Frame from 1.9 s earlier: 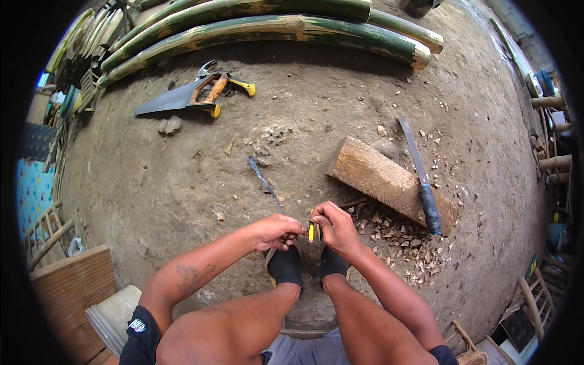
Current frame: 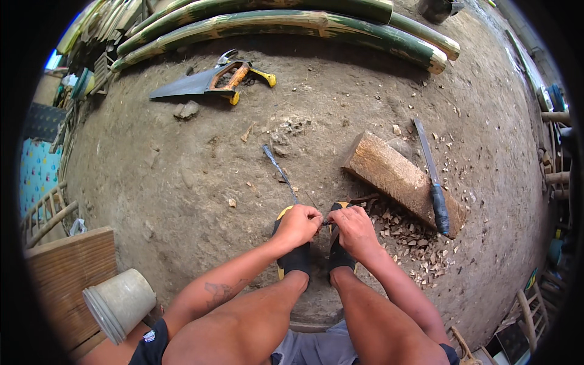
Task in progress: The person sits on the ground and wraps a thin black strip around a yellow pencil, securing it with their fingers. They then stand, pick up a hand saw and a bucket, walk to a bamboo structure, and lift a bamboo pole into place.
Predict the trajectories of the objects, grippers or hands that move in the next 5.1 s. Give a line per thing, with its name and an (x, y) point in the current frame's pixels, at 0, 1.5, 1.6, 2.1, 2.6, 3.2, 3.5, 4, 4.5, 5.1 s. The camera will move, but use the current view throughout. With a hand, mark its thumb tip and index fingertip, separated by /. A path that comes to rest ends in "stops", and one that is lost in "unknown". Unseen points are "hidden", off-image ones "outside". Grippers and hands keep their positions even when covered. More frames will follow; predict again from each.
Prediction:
yellow pencil with black strip: (326, 221) (322, 215) (321, 213) (317, 203) (320, 208) (320, 203) (322, 204) (319, 190) (302, 183) (132, 174)
left hand: (320, 219)/(321, 222) (320, 211)/(323, 211) (318, 209)/(321, 208) (316, 212)/(318, 201) (314, 213)/(320, 201) (312, 206)/(317, 199) (315, 209)/(320, 198) (306, 202)/(316, 192) (295, 194)/(303, 185) (141, 175)/(124, 172)
right hand: (339, 225)/(331, 217) (327, 210)/(325, 207) (327, 210)/(323, 204) (327, 210)/(324, 205) (328, 207)/(324, 205) (332, 210)/(334, 191) (333, 210)/(336, 193) (325, 196)/(320, 190) (313, 188)/(311, 191) (148, 187)/(133, 170)

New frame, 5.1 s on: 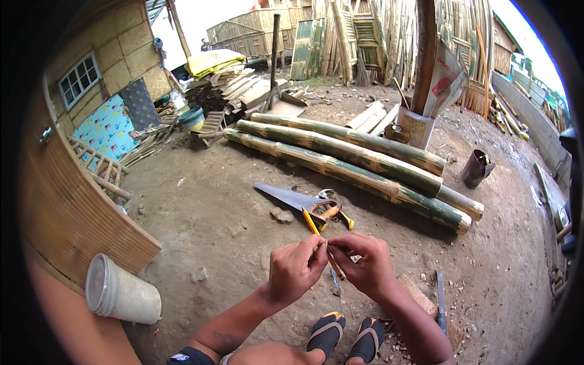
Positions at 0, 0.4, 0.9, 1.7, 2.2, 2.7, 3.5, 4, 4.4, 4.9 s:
yellow pencil with black strip: (324, 244) (245, 227) (248, 241) (253, 243) (229, 228) (254, 255) (245, 263) (242, 277) (244, 277) (235, 239)
left hand: (324, 246)/(322, 241) (264, 241)/(266, 237) (251, 246)/(263, 247) (257, 244)/(265, 245) (244, 240)/(250, 239) (243, 245)/(243, 241) (232, 243)/(244, 248) (226, 252)/(239, 258) (230, 253)/(239, 262) (219, 237)/(227, 241)
right hand: (331, 252)/(328, 243) (272, 249)/(272, 236) (269, 262)/(263, 249) (269, 258)/(274, 245) (254, 255)/(262, 249) (260, 247)/(259, 243) (248, 257)/(245, 244) (248, 279)/(236, 258) (254, 276)/(244, 260) (292, 223)/(300, 205)

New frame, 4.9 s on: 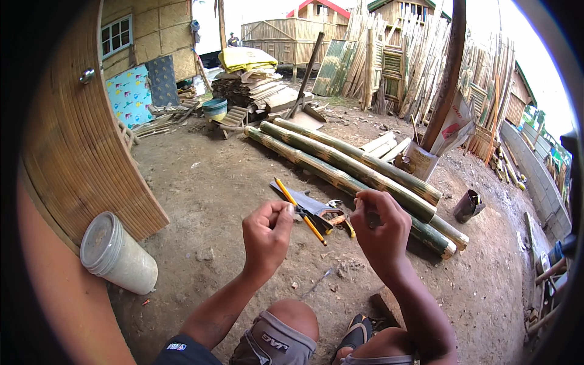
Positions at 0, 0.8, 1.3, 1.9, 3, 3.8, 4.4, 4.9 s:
yellow pencil with black strip: (300, 211) (360, 240) (382, 307) (432, 266) (442, 236) (450, 269) (402, 319) (360, 315)
small rusty bucket of nails: (468, 206) (468, 206) (468, 206) (468, 206) (468, 206) (466, 207) (447, 239) (378, 211)
tape measure: hidden hidden (475, 199) (475, 199) (475, 199) (474, 195) (454, 213) (386, 186)
left hand: (289, 207)/(292, 212) (365, 217)/(365, 219) (400, 293)/(398, 298) (453, 245)/(453, 249) (455, 219)/(452, 221) (458, 250)/(457, 253) (409, 309)/(410, 314) (350, 256)/(348, 260)
right hand: (354, 202)/(362, 191) (367, 229)/(369, 228) (411, 324)/(426, 321) (459, 257)/(462, 255) (474, 220)/(469, 216) (473, 208)/(471, 209) (464, 228)/(459, 230) (397, 210)/(388, 209)

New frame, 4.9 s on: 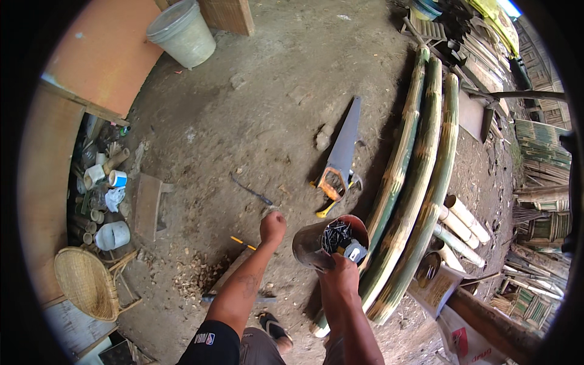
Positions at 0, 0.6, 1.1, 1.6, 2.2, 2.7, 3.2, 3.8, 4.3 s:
hand saw with orange handle: (342, 153) (348, 143) outside hidden outside outside outside outside outside
hammer with yellow and black handle: (318, 181) (325, 195) (377, 7) outside outside outside outside outside (487, 2)
small rusty bucket of nails: (330, 243) (385, 192) (459, 82) outside outside outside outside (485, 5) (493, 11)
tape measure: (353, 252) (413, 190) (493, 67) outside hidden outside outside (491, 4) (497, 10)
left hand: (282, 217)/(279, 216) (326, 192)/(321, 191) (309, 19)/(301, 24) outside outside outside outside outside outside
right hand: (327, 269)/(330, 256) (386, 210)/(387, 206) (476, 89)/(468, 88) outside outside outside outside (486, 4)/(486, 5) (493, 10)/(494, 11)

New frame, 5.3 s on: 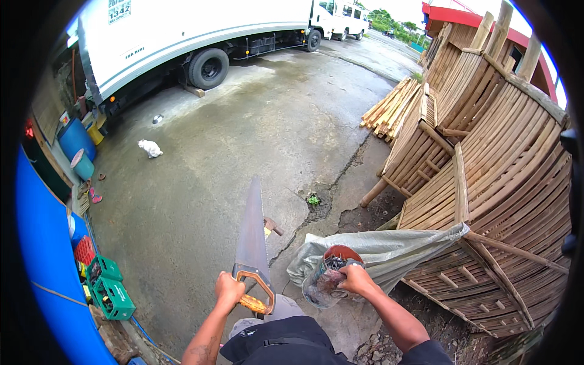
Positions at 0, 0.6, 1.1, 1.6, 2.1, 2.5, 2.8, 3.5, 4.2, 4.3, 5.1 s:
hand saw with orange handle: (253, 248) (280, 110) (318, 75) (343, 59) (364, 59) (375, 58) (381, 58) (393, 56) (401, 53) stops
hammer with yellow and black handle: (267, 232) (292, 108) (327, 77) (349, 61) (369, 60) (380, 60) (385, 60) (396, 57) (404, 54) stops
small rusty bucket of nails: (332, 276) (313, 123) (334, 77) (359, 65) (376, 66) (387, 62) (392, 63) (402, 60) (408, 53) stops
left hand: (239, 286)/(234, 284) (261, 121)/(260, 123) (305, 80)/(303, 81) (334, 63)/(333, 63) (357, 60)/(356, 61) (370, 59)/(369, 59) (376, 58)/(375, 58) (391, 56)/(390, 56) (400, 53)/(399, 53) stops
right hand: (339, 286)/(340, 275) (317, 136)/(319, 135) (335, 83)/(339, 85) (361, 68)/(362, 70) (377, 66)/(380, 68) (387, 63)/(388, 64) (392, 63)/(393, 64) (402, 61)/(403, 62) (407, 55)/(408, 55) stops

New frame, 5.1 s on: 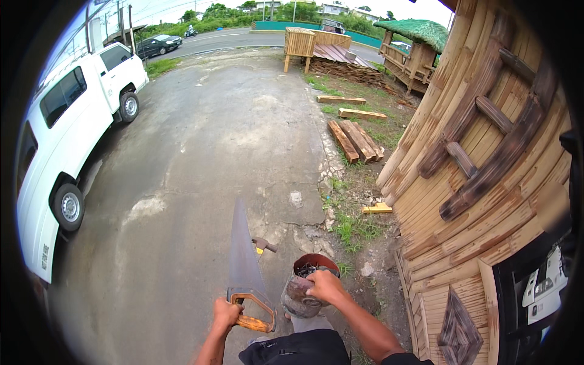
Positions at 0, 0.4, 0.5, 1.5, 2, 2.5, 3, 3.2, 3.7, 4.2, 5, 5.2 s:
hand saw with orange handle: (245, 268) (276, 181) (292, 169) (351, 197) (374, 154) hidden hidden hidden hidden hidden hidden hidden
hammer with yellow and black handle: (259, 249) (289, 178) (303, 169) (357, 203) hidden hidden hidden hidden hidden hidden hidden hidden
small rusty bucket of nails: (309, 285) (327, 188) (332, 181) (357, 208) (377, 158) hidden hidden hidden hidden hidden hidden hidden
tape measure: hidden hidden hidden (356, 203) (374, 158) hidden hidden hidden hidden hidden hidden hidden
long pale bamboo pole: hidden hidden hidden hidden hidden (481, 82) (481, 82) (481, 82) (481, 82) (490, 89) stops
left hand: (242, 306)/(238, 307) (262, 205)/(257, 206) (277, 186)/(271, 186) (339, 195)/(337, 194) (356, 144)/(355, 147) (418, 114)/(419, 116) (454, 107)/(455, 109) (465, 110)/(465, 112) (482, 104)/(483, 105) (494, 94)/(494, 95) (497, 97)/(499, 99) (499, 98)/(500, 100)
right hand: (309, 292)/(308, 280) (323, 201)/(325, 196) (329, 190)/(332, 188) (347, 202)/(351, 206) (361, 144)/(360, 146) (421, 114)/(420, 116) (455, 108)/(455, 109) (466, 110)/(466, 111) (485, 105)/(484, 106) (495, 97)/(498, 100) stops

